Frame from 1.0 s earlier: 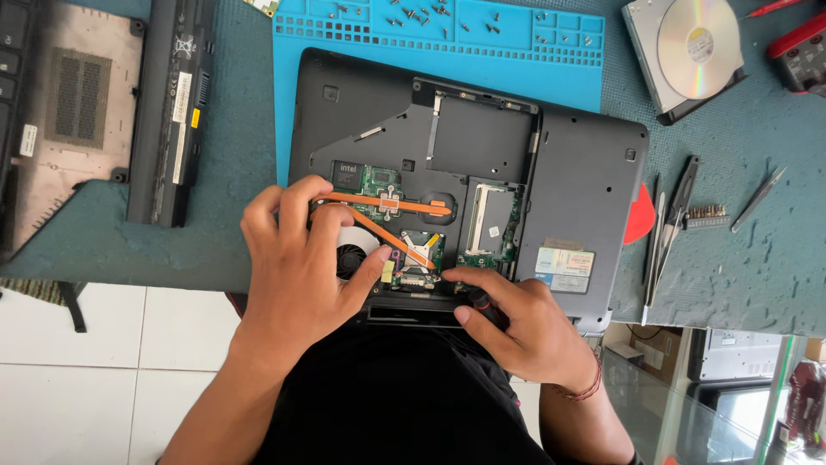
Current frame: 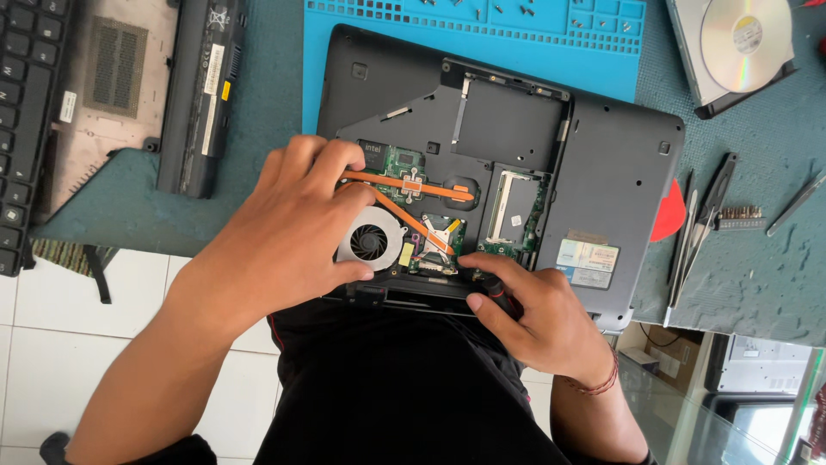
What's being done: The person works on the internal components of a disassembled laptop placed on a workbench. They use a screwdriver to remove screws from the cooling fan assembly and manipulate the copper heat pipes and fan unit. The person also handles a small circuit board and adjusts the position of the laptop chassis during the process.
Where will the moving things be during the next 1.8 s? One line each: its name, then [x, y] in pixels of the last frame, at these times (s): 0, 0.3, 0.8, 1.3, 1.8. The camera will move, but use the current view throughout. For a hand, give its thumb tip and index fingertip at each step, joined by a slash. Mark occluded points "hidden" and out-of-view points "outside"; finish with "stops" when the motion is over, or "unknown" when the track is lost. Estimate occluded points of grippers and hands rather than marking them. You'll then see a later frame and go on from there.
black and red screwdriver: [494, 288] [486, 282] [474, 273] [474, 263] [460, 270]
left hand: [364, 274]/[355, 211] [369, 278]/[354, 209] [370, 276]/[357, 205] [317, 239]/[357, 193] [324, 257]/[325, 189]
right hand: [474, 298]/[463, 267] [462, 292]/[458, 259] [448, 271]/[451, 272] [446, 263]/[446, 264] [430, 273]/[423, 246]

